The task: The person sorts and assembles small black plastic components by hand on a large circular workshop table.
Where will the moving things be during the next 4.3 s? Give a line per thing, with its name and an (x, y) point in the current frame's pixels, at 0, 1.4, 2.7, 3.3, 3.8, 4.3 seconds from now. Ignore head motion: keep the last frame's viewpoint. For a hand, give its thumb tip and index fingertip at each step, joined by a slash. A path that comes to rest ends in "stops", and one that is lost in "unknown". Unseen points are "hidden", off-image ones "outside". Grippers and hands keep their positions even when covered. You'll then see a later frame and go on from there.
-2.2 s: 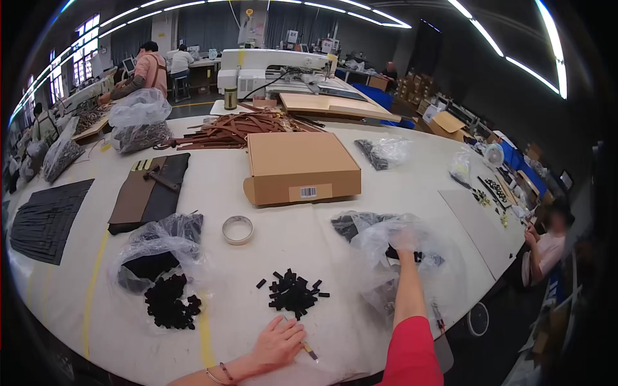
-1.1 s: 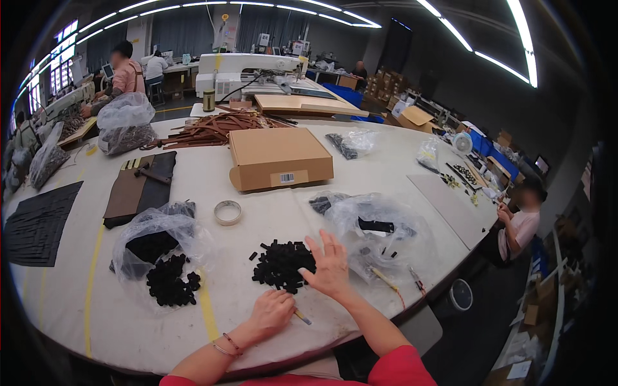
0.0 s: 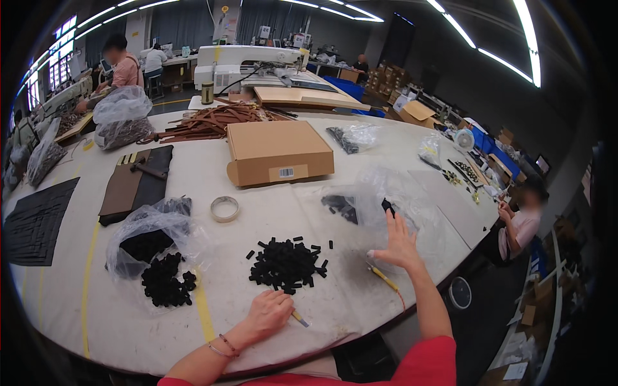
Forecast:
clear plastic bag of flat black pieces: (379, 201) (374, 179) (388, 184) (362, 185) (370, 192) (370, 192)
metal tweezers: (298, 317) (298, 317) (298, 317) (298, 317) (294, 322) (259, 303)
left hand: (291, 309)/(290, 304) (292, 310)/(291, 304) (287, 323)/(287, 308) (284, 325)/(285, 308) (275, 320)/(280, 315) (253, 295)/(254, 288)
right hand: (372, 254)/(391, 214) (425, 147)/(419, 148) (451, 176)/(456, 174) (382, 224)/(385, 209) (345, 248)/(345, 243) (261, 286)/(258, 282)

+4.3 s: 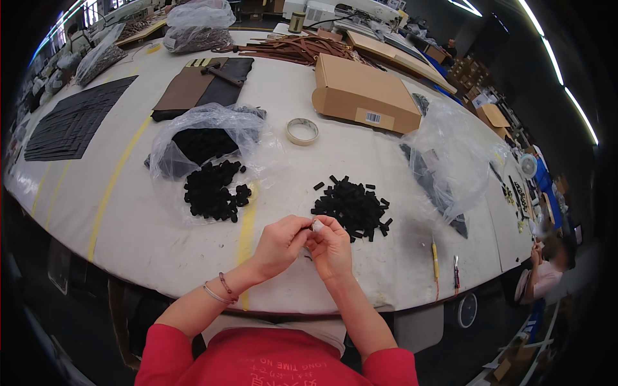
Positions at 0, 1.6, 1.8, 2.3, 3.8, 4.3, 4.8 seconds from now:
metal tweezers: (311, 241) (323, 210) (316, 210) (315, 222) (301, 235) (311, 220) (305, 225)
small black loop piece: hidden hidden hidden (296, 218) (297, 233) (295, 230) (295, 240)
left hand: (308, 231)/(312, 223) (259, 219)/(249, 191) (236, 200)/(227, 171) (289, 218)/(290, 215) (291, 226)/(291, 231) (292, 233)/(290, 233) (292, 241)/(291, 241)
right hand: (319, 223)/(317, 218) (314, 217)/(314, 216) (309, 219)/(308, 219) (302, 225)/(303, 225) (299, 234)/(300, 233) (300, 230)/(297, 229) (300, 239)/(302, 236)

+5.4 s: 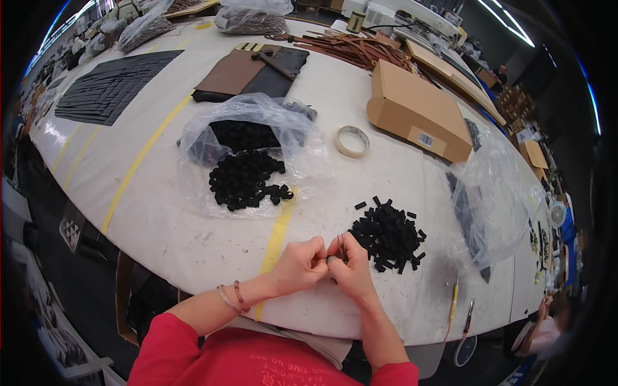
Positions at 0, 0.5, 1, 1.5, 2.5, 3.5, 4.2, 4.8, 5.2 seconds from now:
metal tweezers: (342, 250) (331, 247) (327, 251) (325, 261) (333, 243) (347, 245) (342, 244) (323, 262) (324, 267)
small black loop piece: (327, 259) (313, 242) (315, 242) (317, 254) (324, 237) hidden hidden hidden hidden
left hand: (323, 260)/(321, 257) (310, 242)/(314, 238) (311, 243)/(314, 238) (313, 250)/(322, 251) (317, 230)/(321, 242) (323, 237)/(322, 238) (324, 243)/(322, 246) (322, 245)/(321, 248) (323, 252)/(320, 253)
right hand: (333, 253)/(335, 254) (331, 249)/(320, 258) (329, 253)/(322, 250) (331, 263)/(323, 260) (333, 245)/(334, 237) (331, 246)/(328, 244) (333, 246)/(332, 246) (326, 255)/(331, 251) (326, 259)/(331, 254)

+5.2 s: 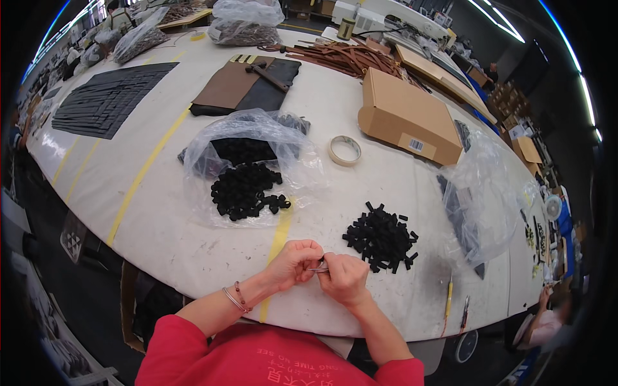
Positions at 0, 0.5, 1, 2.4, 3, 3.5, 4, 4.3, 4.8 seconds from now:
metal tweezers: (322, 269) (344, 251) (337, 250) (323, 251) (337, 258) (422, 263) (375, 265) (341, 263) (343, 255)
small black loop piece: (322, 259) (326, 263) (322, 257) (316, 245) (323, 251) hidden hidden hidden hidden
small black loop piece: hidden hidden hidden hidden hidden (411, 260) (360, 263) (327, 266) (329, 250)
left hand: (320, 255)/(318, 257) (321, 262)/(320, 260) (320, 258)/(319, 257) (317, 258)/(320, 256) (318, 246)/(322, 255) (260, 197)/(268, 208) (323, 252)/(330, 250) (324, 255)/(328, 257) (325, 257)/(322, 260)
right hand: (323, 262)/(327, 258) (332, 261)/(330, 255) (325, 254)/(329, 254) (326, 251)/(324, 252) (328, 258)/(330, 252) (415, 263)/(418, 258) (364, 266)/(364, 261) (332, 268)/(329, 263) (335, 255)/(337, 256)

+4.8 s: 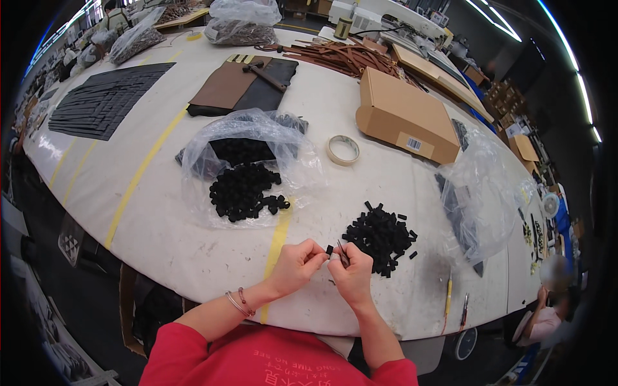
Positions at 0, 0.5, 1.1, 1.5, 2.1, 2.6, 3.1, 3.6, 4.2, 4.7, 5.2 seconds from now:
metal tweezers: (343, 255) (329, 270) (339, 262) (338, 253) (326, 259) (324, 263) (325, 266) (324, 267) (333, 249) (331, 254) (324, 261)
small black loop piece: (329, 250) (324, 260) (328, 273) (326, 258) (317, 251) (317, 256) (318, 260) (319, 262) (323, 248) (322, 249) (315, 253)
left hand: (325, 256)/(323, 259) (323, 256)/(322, 259) (326, 271)/(325, 270) (322, 259)/(323, 256) (313, 252)/(321, 249) (312, 255)/(319, 255) (315, 258)/(322, 258) (316, 262)/(324, 262) (313, 233)/(320, 248) (314, 239)/(323, 257) (307, 247)/(313, 256)
right hand: (335, 254)/(337, 256) (330, 264)/(331, 260) (335, 273)/(337, 270) (332, 256)/(337, 256) (330, 265)/(324, 264) (328, 267)/(321, 266) (330, 270)/(323, 271) (330, 271)/(323, 274) (334, 254)/(337, 246) (332, 255)/(334, 251) (326, 266)/(326, 256)

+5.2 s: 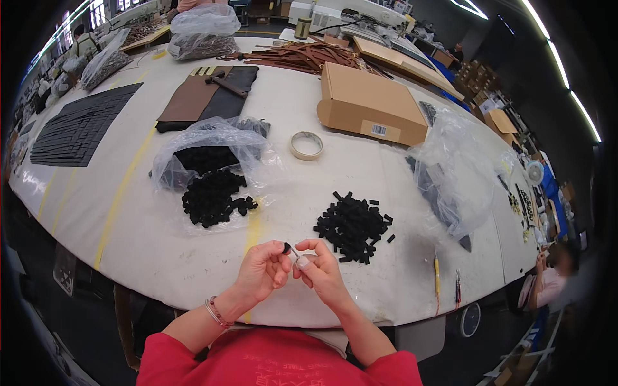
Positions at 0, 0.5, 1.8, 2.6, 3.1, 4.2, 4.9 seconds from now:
metal tweezers: (297, 255) (399, 241) (320, 248) (327, 249) (322, 254) (308, 259) (307, 256)
small black loop piece: (391, 238) (389, 242) (308, 245) (310, 253) (311, 265) (298, 252) (300, 252)
left hand: (277, 243)/(284, 251) (218, 196)/(230, 204) (303, 248)/(304, 254) (308, 257)/(307, 256) (307, 265)/(307, 264) (294, 254)/(301, 250) (295, 257)/(303, 255)
right hand: (300, 260)/(299, 251) (395, 243)/(397, 239) (313, 253)/(313, 252) (317, 254)/(318, 248) (318, 268)/(319, 261) (311, 263)/(307, 263) (311, 255)/(308, 255)

